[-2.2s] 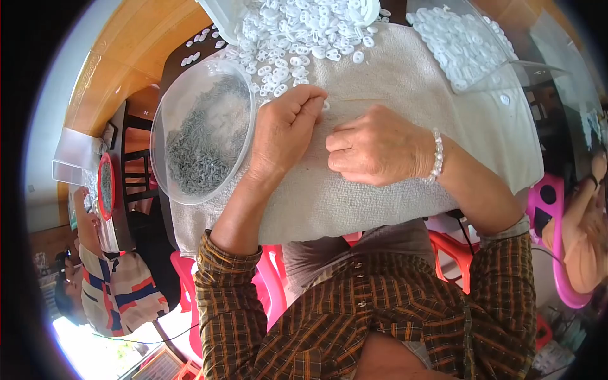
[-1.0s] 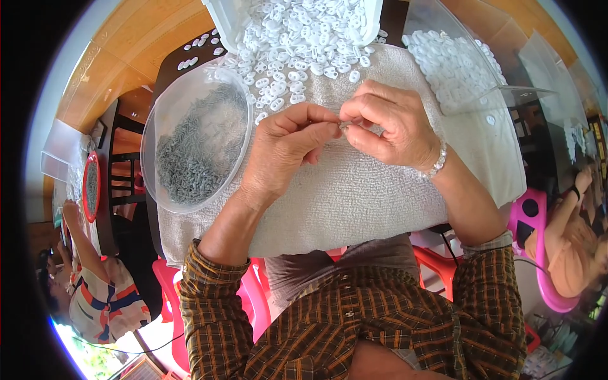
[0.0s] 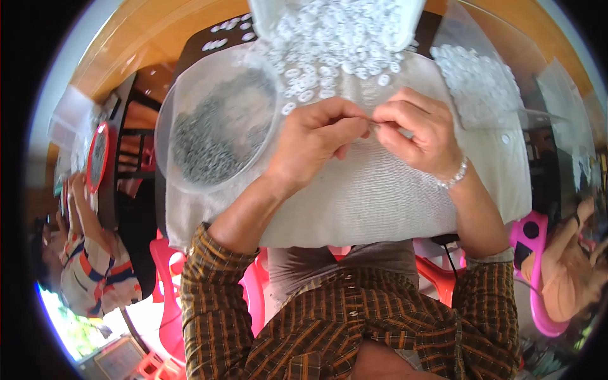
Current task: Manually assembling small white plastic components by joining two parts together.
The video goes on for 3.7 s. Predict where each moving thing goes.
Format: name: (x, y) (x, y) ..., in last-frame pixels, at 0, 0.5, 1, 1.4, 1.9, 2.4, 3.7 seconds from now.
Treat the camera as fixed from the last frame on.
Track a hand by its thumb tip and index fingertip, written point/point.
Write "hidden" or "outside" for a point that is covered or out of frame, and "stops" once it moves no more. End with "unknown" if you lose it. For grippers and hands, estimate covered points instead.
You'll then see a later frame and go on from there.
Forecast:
tiny metal spring: (371, 122) (373, 121) (360, 127) hidden hidden hidden hidden
left hand: (360, 120)/(364, 121) (365, 126)/(366, 126) (352, 125)/(352, 126) (353, 131)/(354, 135) (383, 171)/(379, 170) (389, 166)/(387, 161) (357, 122)/(360, 122)
right hand: (385, 121)/(383, 117) (383, 118)/(382, 115) (371, 123)/(372, 122) (377, 95)/(373, 93) (366, 59)/(361, 56) (366, 55)/(364, 54) (393, 99)/(392, 95)

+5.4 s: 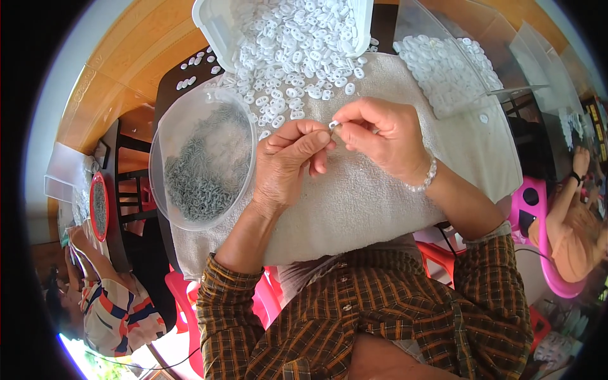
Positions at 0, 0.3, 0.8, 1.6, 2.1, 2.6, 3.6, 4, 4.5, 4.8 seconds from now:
white oval plastic housing: (318, 143) (318, 143) (319, 146) (323, 133) (322, 131) (321, 136) (327, 138) stops
small white plastic insert: (333, 124) (343, 114) (347, 108) (342, 129) (347, 126) (344, 128) stops
tiny metal spring: (332, 132) (336, 120) (341, 115) (335, 135) (339, 132) (336, 134) hidden hidden hidden hidden
left hand: (321, 135)/(326, 134) (309, 128)/(321, 127) (313, 151)/(321, 136) (316, 135)/(322, 116) (310, 135)/(318, 118) (315, 141)/(315, 111) (322, 144)/(324, 128) stops
right hand: (341, 131)/(339, 125) (352, 115)/(347, 109) (356, 109)/(351, 105) (352, 127)/(352, 120) (358, 124)/(358, 118) (354, 126)/(353, 120) (355, 131)/(350, 124) stops

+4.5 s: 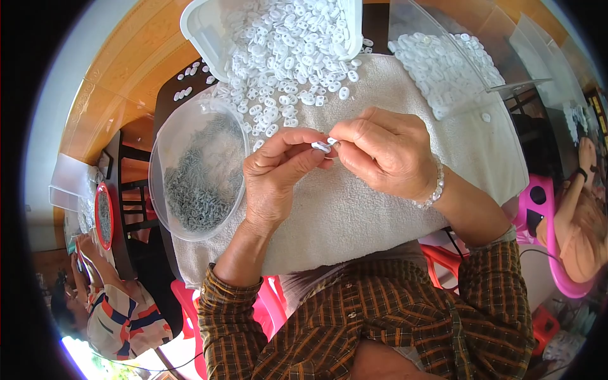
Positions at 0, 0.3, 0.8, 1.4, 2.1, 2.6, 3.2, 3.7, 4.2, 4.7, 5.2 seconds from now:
white oval plastic housing: (321, 146) (321, 147) (323, 147) (319, 145) (323, 141) (324, 138) (324, 140) (322, 144) (323, 148) (319, 139) (321, 133)
small white plastic insert: (332, 141) (333, 140) (330, 143) (326, 141) (325, 131) (325, 132) (325, 136) (321, 141) (322, 146) (319, 136) (321, 129)
left hand: (316, 155)/(319, 138) (316, 155)/(319, 137) (317, 155)/(321, 139) (316, 153)/(318, 135) (312, 141)/(317, 126) (310, 140)/(314, 125) (311, 140)/(315, 124) (311, 143)/(309, 124) (312, 147)/(309, 126) (308, 142)/(306, 117) (310, 140)/(313, 118)
right hand: (343, 139)/(340, 134) (346, 139)/(341, 134) (342, 142)/(337, 136) (337, 141)/(328, 130) (338, 133)/(327, 120) (335, 144)/(323, 121) (329, 145)/(320, 124) (328, 151)/(316, 132) (325, 149)/(316, 136) (321, 143)/(316, 128) (325, 139)/(322, 118)

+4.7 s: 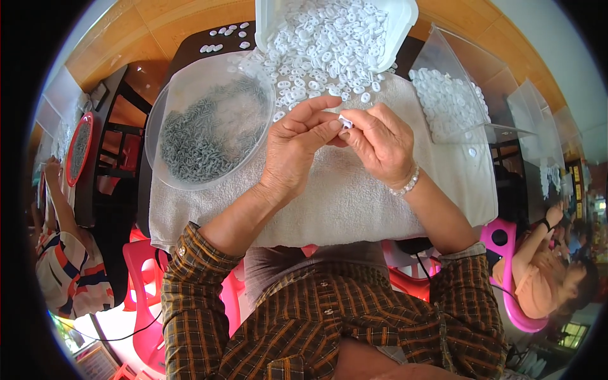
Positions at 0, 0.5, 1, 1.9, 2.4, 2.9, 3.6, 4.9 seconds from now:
white oval plastic housing: (346, 123) (349, 119) (353, 126) (353, 130) (354, 123) (502, 88) hidden hidden
small white plastic insert: (347, 121) (350, 115) (355, 121) (355, 127) (355, 122) (503, 87) hidden hidden
left hand: (335, 123)/(340, 102) (336, 122)/(343, 105) (346, 133)/(352, 116) (348, 137)/(354, 125) (339, 127)/(343, 111) (356, 197)/(359, 194) (340, 146)/(343, 141) (329, 115)/(327, 101)
right hand: (346, 127)/(349, 112) (351, 125)/(357, 105) (352, 136)/(364, 114) (352, 139)/(363, 118) (365, 124)/(368, 119) (507, 95)/(510, 90) (380, 113)/(379, 110) (357, 119)/(356, 120)

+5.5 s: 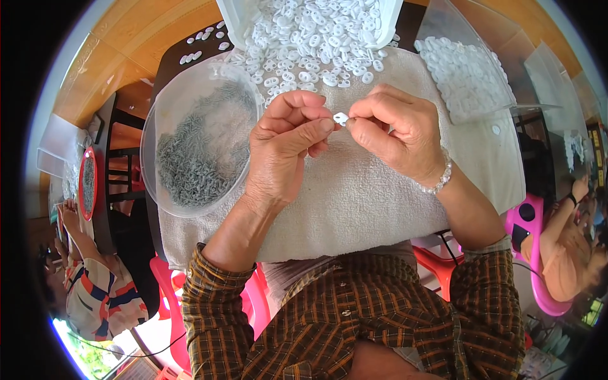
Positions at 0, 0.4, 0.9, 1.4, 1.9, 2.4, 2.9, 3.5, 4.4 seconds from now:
small white plastic insert: (340, 119) (333, 120) (334, 122) (348, 108) (343, 118) (346, 115) (372, 92) (363, 74) (355, 83)
left hand: (326, 119)/(318, 101) (325, 127)/(319, 106) (325, 127)/(321, 108) (329, 119)/(336, 110) (332, 125)/(337, 124) (333, 120)/(337, 121) (332, 123)/(336, 115) (295, 85)/(301, 79) (284, 89)/(293, 75)
right hand: (355, 120)/(357, 117) (347, 120)/(353, 120) (348, 124)/(353, 124) (359, 112)/(363, 114) (355, 119)/(360, 119) (362, 116)/(359, 111) (381, 93)/(380, 93) (373, 74)/(370, 75) (366, 84)/(359, 94)

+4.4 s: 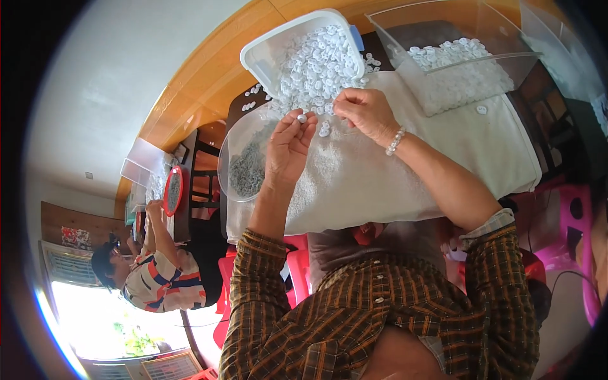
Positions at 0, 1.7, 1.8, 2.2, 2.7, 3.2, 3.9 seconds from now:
small white plastic insert: (331, 108) (326, 129) (326, 129) (328, 127) (329, 129) (329, 130) (326, 134)
white oval plastic housing: (302, 118) (322, 134) (322, 134) (322, 132) (324, 137) stops
left hand: (295, 121)/(299, 112) (317, 139)/(323, 123) (318, 139)/(323, 123) (313, 133)/(327, 124) (310, 130)/(329, 133) (319, 143)/(322, 125) (317, 140)/(321, 130)
right hand: (336, 106)/(337, 114) (336, 126)/(334, 126) (336, 126)/(335, 125) (337, 124)/(337, 123) (338, 125)/(337, 124) (339, 126)/(337, 124) (337, 130)/(335, 130)

